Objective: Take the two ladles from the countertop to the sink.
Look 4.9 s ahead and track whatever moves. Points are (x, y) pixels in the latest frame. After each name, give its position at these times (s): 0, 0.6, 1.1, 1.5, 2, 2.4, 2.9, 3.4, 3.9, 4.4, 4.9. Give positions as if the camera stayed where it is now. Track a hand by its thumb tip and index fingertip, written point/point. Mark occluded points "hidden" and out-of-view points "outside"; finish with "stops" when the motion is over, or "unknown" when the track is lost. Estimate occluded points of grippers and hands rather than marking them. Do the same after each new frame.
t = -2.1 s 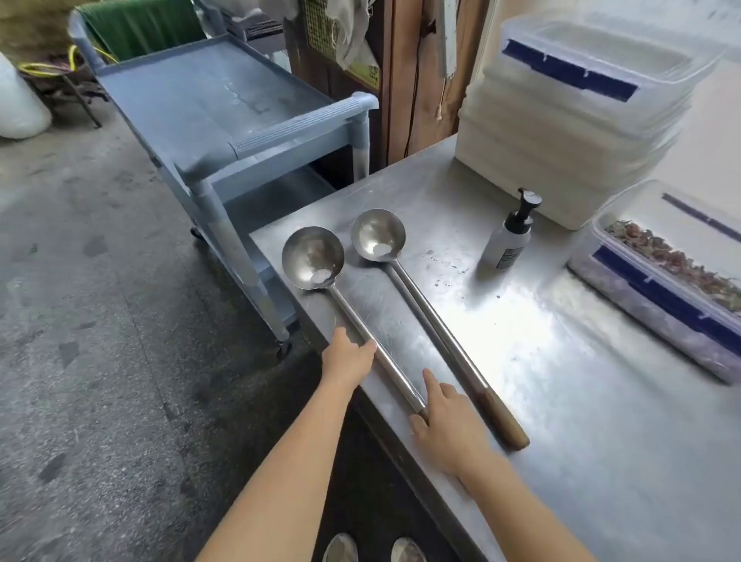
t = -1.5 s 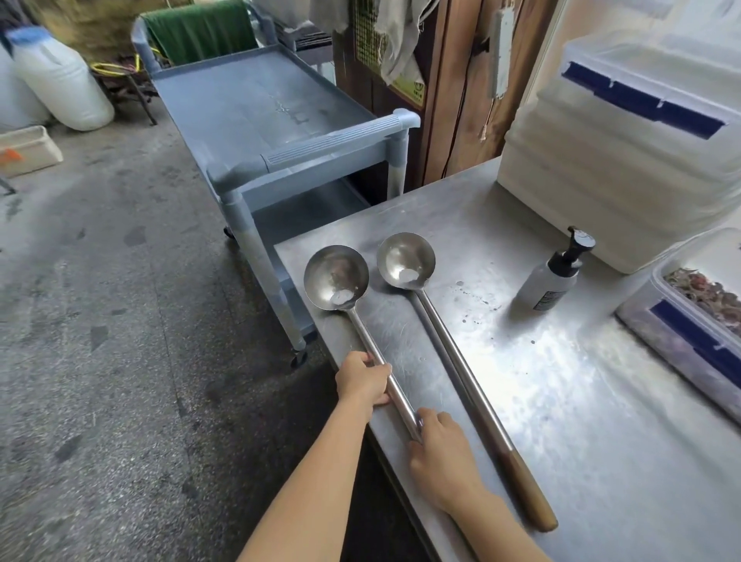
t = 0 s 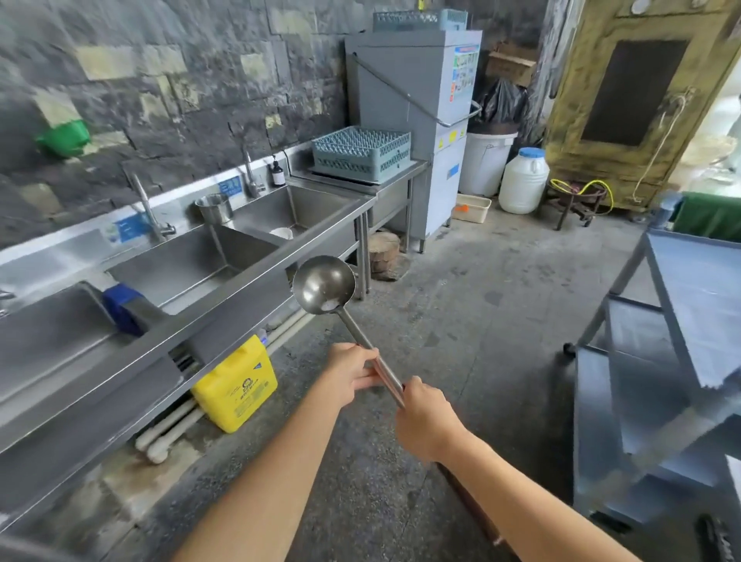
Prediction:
steel ladle with dark wooden handle: (364, 340) (130, 302) (28, 278) outside outside outside outside outside outside outside outside
left hand: (378, 356)/(378, 355) (186, 324)/(183, 323) (91, 315)/(87, 316) (25, 340)/(26, 335) outside outside outside outside outside outside outside
right hand: (409, 410)/(407, 401) (200, 356)/(211, 353) (96, 329)/(99, 332) (18, 346)/(33, 347) outside outside outside outside outside outside outside

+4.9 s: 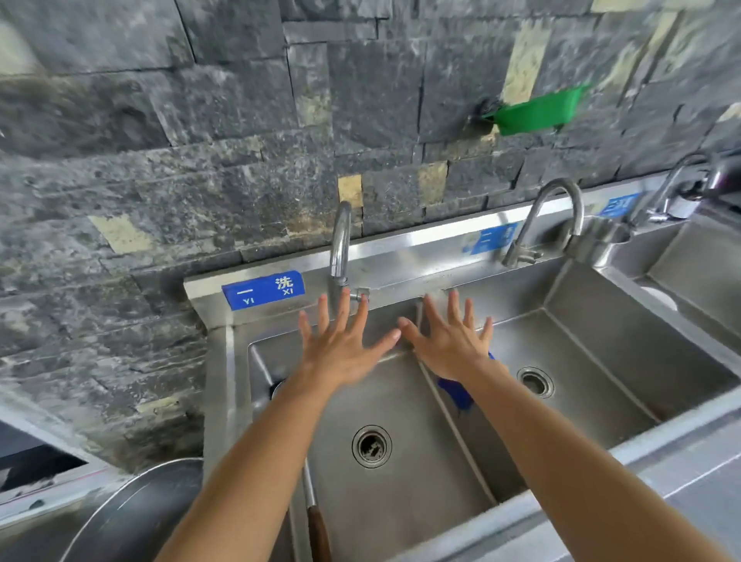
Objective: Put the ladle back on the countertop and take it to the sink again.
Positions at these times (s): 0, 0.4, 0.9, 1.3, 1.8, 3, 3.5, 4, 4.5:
left hand: (399, 332)/(365, 293) (619, 367)/(550, 272) unknown
right hand: (401, 318)/(427, 292) (595, 337)/(648, 293) unknown

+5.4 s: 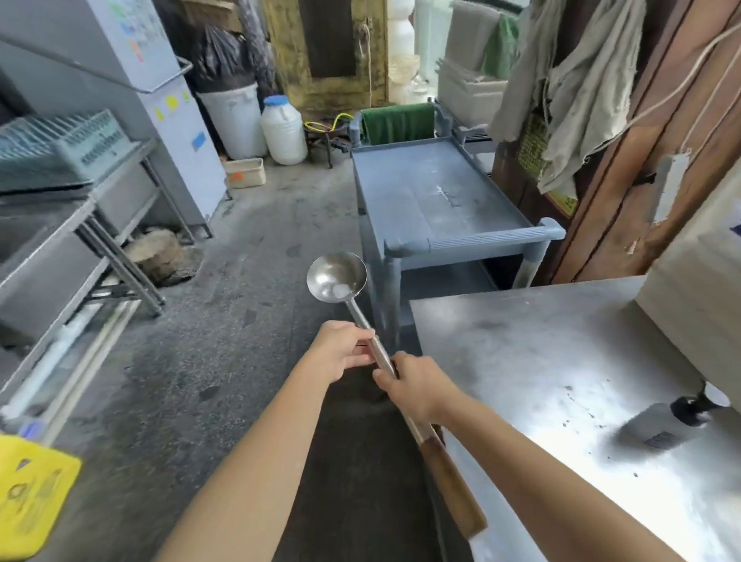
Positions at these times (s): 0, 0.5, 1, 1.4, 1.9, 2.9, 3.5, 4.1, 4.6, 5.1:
steel ladle with light wooden handle: (376, 348) (146, 353) outside outside outside outside outside outside outside outside
left hand: (373, 335)/(374, 333) (140, 341)/(143, 339) outside outside outside outside outside outside outside outside
right hand: (372, 367)/(387, 375) (136, 377)/(168, 384) outside outside outside outside outside outside outside outside

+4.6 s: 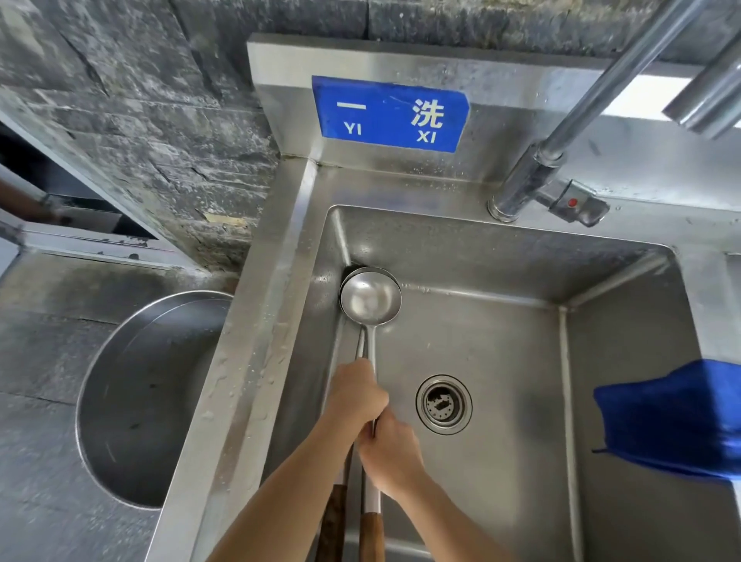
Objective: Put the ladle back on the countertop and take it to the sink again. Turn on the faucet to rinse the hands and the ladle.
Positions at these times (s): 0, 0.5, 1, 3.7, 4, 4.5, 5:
steel ladle with light wooden handle: (372, 359) (376, 359) (379, 361) (389, 371) (389, 371) (378, 367) (375, 372)
chrome faucet handle: (579, 204) (579, 204) (579, 204) (588, 193) (609, 205) (595, 204) (595, 204)
left hand: (372, 392)/(370, 386) (376, 397)/(375, 381) (373, 399)/(376, 385) (512, 232)/(512, 173) (418, 301)/(418, 291) (371, 394)/(377, 396) (397, 396)/(406, 394)
right hand: (363, 418)/(368, 424) (366, 434)/(363, 438) (370, 437)/(363, 440) (574, 198)/(572, 182) (575, 193)/(575, 191) (411, 373)/(404, 376) (400, 391)/(396, 387)

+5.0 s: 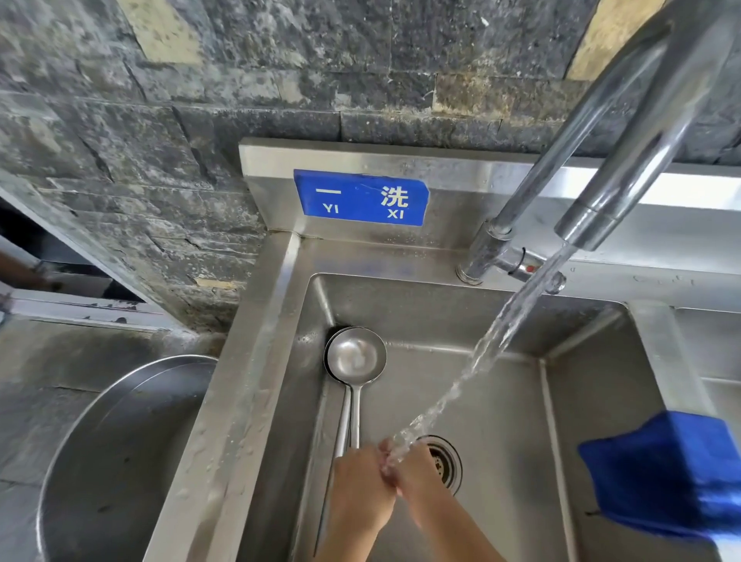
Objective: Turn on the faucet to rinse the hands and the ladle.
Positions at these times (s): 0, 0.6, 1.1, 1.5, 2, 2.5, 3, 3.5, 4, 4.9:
steel ladle with light wooden handle: (355, 438) (363, 438) (393, 460) (373, 544) (361, 549) (354, 540) (353, 543) (362, 550) (371, 540) (357, 518)
left hand: (379, 464)/(388, 461) (362, 487)/(365, 472) (370, 492)/(371, 480) outside (357, 537)/outside (352, 523)/(340, 541) (352, 521)/(338, 543) (361, 522)/(346, 545) (369, 520)/(354, 561) (369, 497)/(346, 549)
right hand: (384, 457)/(380, 453) (357, 452)/(353, 468) (361, 482)/(357, 493) (375, 476)/(372, 478) (370, 527)/(353, 541) (390, 488)/(365, 472) (410, 495)/(371, 457) (395, 463)/(395, 465) (386, 460)/(397, 469) (376, 430)/(370, 405)

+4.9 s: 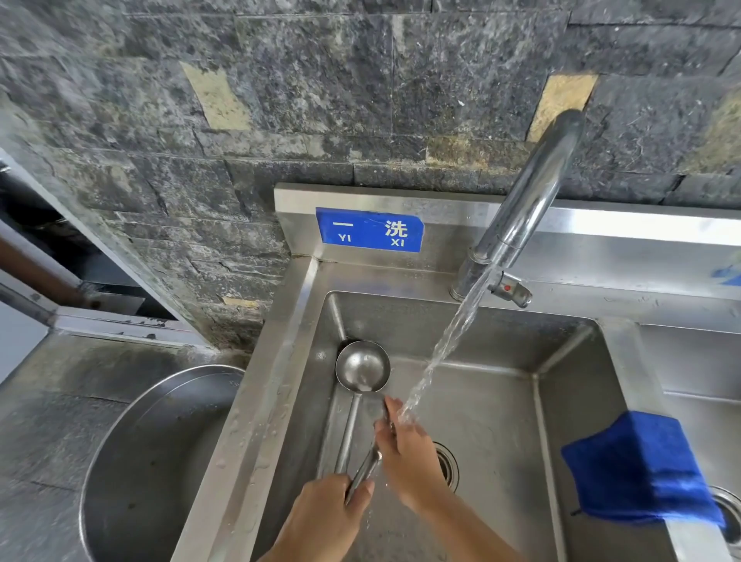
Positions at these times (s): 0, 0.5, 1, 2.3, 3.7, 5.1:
steel ladle with light wooden handle: (361, 475) (362, 481) (375, 493) (421, 412) (496, 408) (688, 444)
left hand: (371, 468)/(352, 510) (369, 486)/(352, 516) (374, 493)/(356, 529) (436, 407)/(411, 431) (411, 402)/(405, 395) (716, 458)/(654, 452)
right hand: (380, 419)/(375, 400) (378, 409)/(381, 398) (393, 427)/(396, 428) (426, 400)/(414, 403) (585, 403)/(577, 401) (709, 452)/(688, 435)

